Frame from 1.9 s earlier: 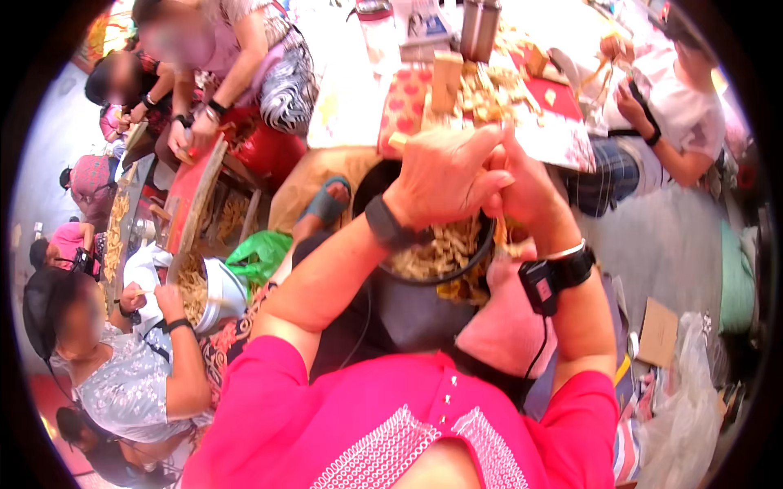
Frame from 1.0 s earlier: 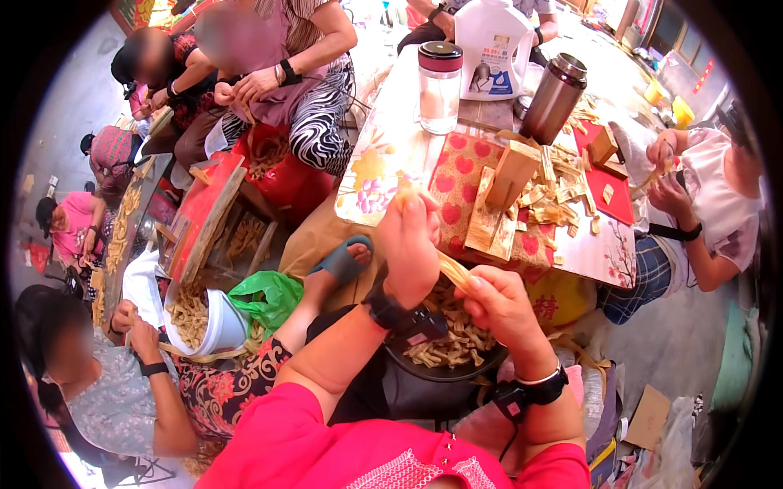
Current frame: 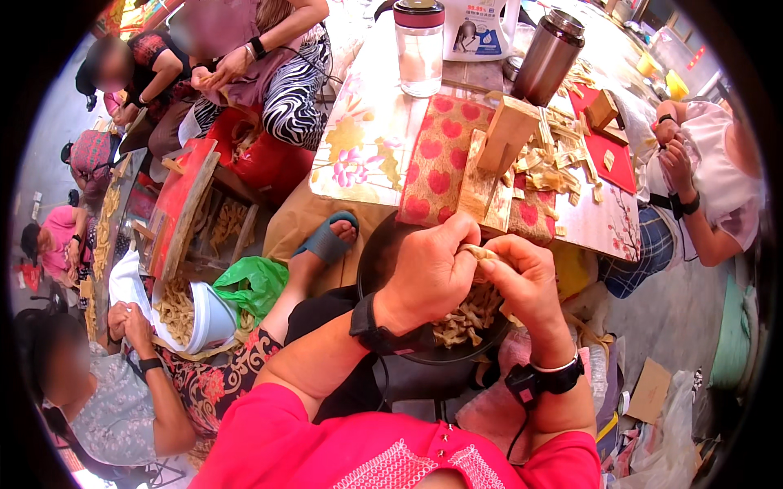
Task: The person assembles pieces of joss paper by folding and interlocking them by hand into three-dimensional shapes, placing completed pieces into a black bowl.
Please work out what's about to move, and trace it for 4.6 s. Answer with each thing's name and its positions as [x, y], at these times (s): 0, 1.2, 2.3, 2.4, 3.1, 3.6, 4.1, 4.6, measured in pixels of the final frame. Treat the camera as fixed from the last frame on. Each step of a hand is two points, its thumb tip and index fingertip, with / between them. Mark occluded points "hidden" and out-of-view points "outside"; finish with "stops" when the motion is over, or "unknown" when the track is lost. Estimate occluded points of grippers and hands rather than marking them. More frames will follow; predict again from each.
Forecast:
long tan joss paper strip: [482, 254] [481, 272] [462, 243] [449, 243] [489, 251] [472, 246] [478, 237] [491, 255]
left hand: [468, 249]/[468, 243] [476, 286]/[471, 272] [454, 201]/[477, 220] [401, 170]/[438, 194] [463, 242]/[476, 232] [456, 233]/[455, 235] [477, 251]/[455, 258] [466, 247]/[455, 227]
right hand: [484, 256]/[481, 247] [489, 272]/[492, 275] [470, 233]/[461, 254] [459, 245]/[455, 261] [501, 235]/[482, 246] [481, 253]/[474, 254] [492, 242]/[480, 245] [506, 258]/[505, 264]

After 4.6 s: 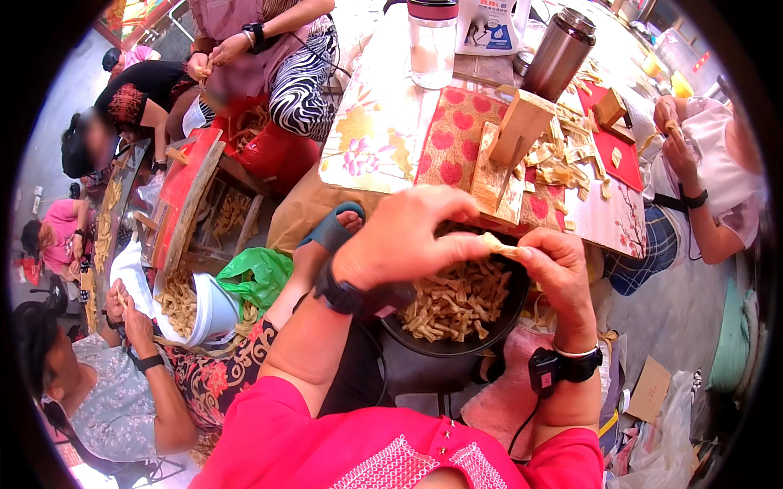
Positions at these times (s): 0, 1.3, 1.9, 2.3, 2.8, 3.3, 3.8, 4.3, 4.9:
long tan joss paper strip: [503, 247] [449, 232] [504, 221] [485, 244] [492, 239] [498, 242] [500, 213] [510, 210] [444, 233]
left hand: [479, 238]/[467, 218] [401, 148]/[431, 167] [484, 232]/[496, 218] [471, 238]/[475, 236] [484, 247]/[471, 239] [469, 232]/[451, 254] [481, 208]/[477, 200] [491, 228]/[476, 213] [406, 157]/[416, 171]
right hand: [517, 251]/[515, 256] [464, 234]/[456, 250] [506, 223]/[490, 226] [487, 251]/[485, 253] [507, 238]/[490, 238] [526, 252]/[522, 255] [521, 212]/[522, 219] [515, 193]/[512, 205] [462, 244]/[453, 250]

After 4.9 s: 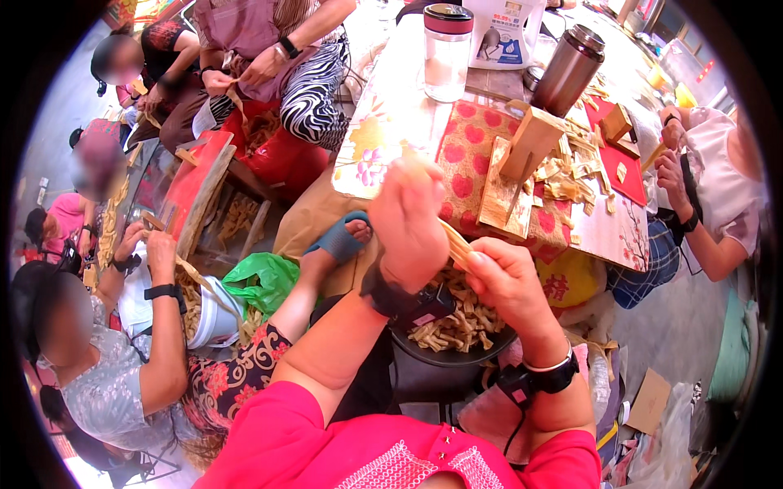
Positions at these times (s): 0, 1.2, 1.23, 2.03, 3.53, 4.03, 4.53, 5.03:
long tan joss paper strip: [455, 244] [501, 268] [506, 268] [519, 267] [477, 231] [509, 228] [496, 270] [505, 249]
left hand: [421, 169]/[430, 183] [486, 244]/[486, 242] [483, 245]/[484, 242] [493, 249]/[460, 274] [461, 181]/[483, 204] [500, 244]/[515, 216] [487, 256]/[488, 254] [487, 246]/[484, 240]
right hand: [472, 255]/[462, 260] [513, 279]/[497, 272] [517, 274]/[500, 272] [544, 264]/[538, 269] [484, 238]/[477, 257] [488, 249]/[485, 238] [506, 263]/[499, 274] [524, 255]/[508, 246]

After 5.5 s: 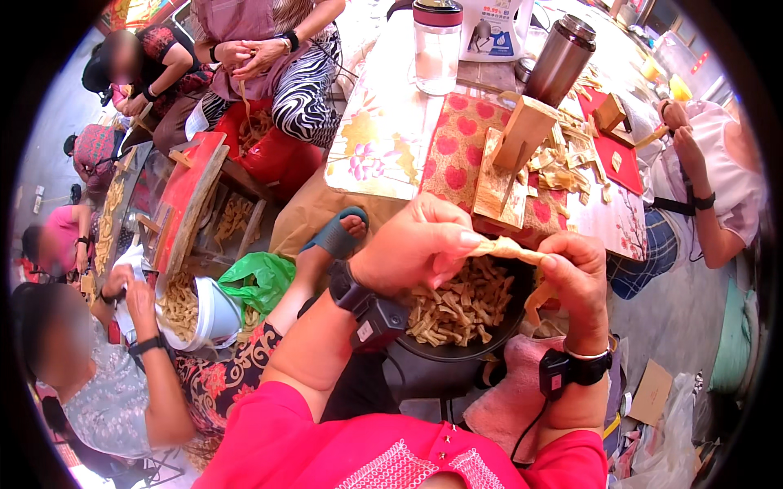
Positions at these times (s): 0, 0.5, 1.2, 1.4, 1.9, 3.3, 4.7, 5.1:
long tan joss paper strip: [509, 249] [508, 268] [526, 226] [503, 246] [484, 238] [504, 242] [508, 180] [496, 224]
left hand: [477, 237]/[452, 264] [487, 277]/[481, 269] [497, 229]/[490, 209] [496, 208]/[512, 216] [458, 205]/[473, 200] [493, 249]/[487, 240] [486, 182]/[481, 174] [507, 218]/[510, 212]
right hand: [541, 256]/[536, 259] [524, 264]/[527, 267] [527, 204]/[519, 214] [505, 216]/[490, 234] [485, 251]/[477, 242] [523, 250]/[508, 245] [528, 183]/[527, 188] [501, 214]/[488, 228]

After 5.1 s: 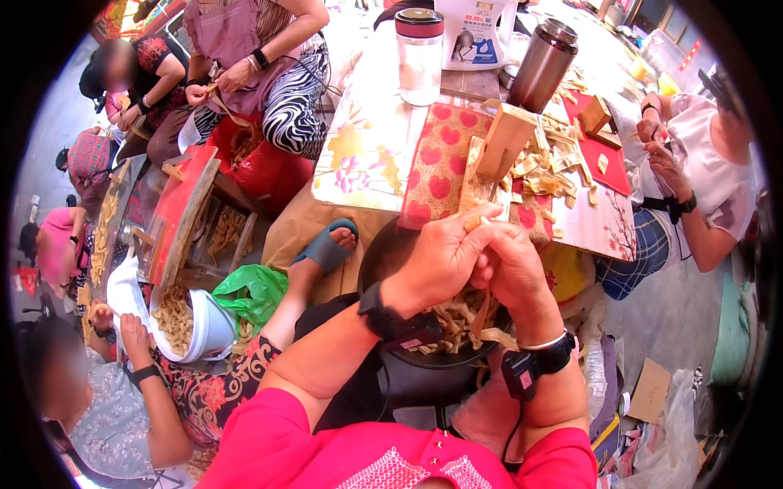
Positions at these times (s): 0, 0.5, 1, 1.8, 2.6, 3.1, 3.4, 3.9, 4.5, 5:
long tan joss paper strip: [480, 232] [450, 242] [478, 250] [485, 265] [485, 251] [494, 242] [492, 190] [490, 222] [460, 240] [485, 244]
left hand: [489, 226]/[494, 220] [424, 199]/[433, 195] [466, 245]/[475, 238] [459, 242]/[463, 240] [457, 233]/[440, 249] [469, 248]/[464, 238] [472, 191]/[467, 186] [488, 227]/[499, 233] [442, 214]/[448, 194] [466, 244]/[480, 229]
right hand: [484, 223]/[472, 237] [460, 257]/[455, 258] [492, 243]/[481, 250] [496, 276]/[478, 271] [519, 257]/[516, 259] [515, 239]/[513, 246] [509, 192]/[508, 201] [495, 223]/[486, 238] [479, 250]/[464, 254] [495, 241]/[487, 255]

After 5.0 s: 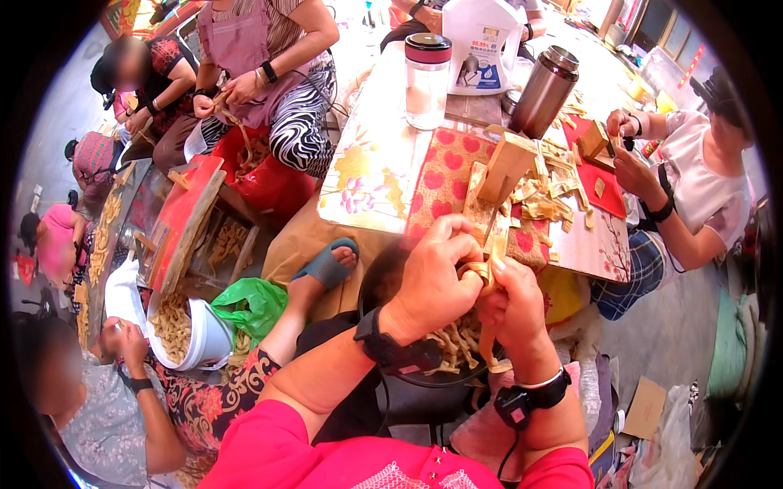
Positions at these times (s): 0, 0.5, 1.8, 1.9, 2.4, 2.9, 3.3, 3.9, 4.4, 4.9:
long tan joss paper strip: [485, 267] [481, 276] [491, 288] [494, 283] [493, 214] [455, 251] [488, 245] [484, 290] [485, 294] [494, 286]
left hand: [466, 266]/[480, 252] [470, 264]/[467, 262] [477, 298]/[472, 288] [474, 289]/[464, 282] [476, 218]/[470, 212] [435, 204]/[457, 225] [470, 247]/[480, 224] [476, 278]/[480, 277] [470, 278]/[470, 274] [484, 284]/[467, 297]
right hand: [494, 263]/[486, 276] [487, 279]/[479, 272] [501, 286]/[502, 292] [510, 279]/[511, 286] [510, 213]/[512, 217] [466, 256]/[457, 276] [471, 274]/[462, 255] [490, 281]/[485, 287] [497, 295]/[490, 291] [508, 271]/[497, 269]

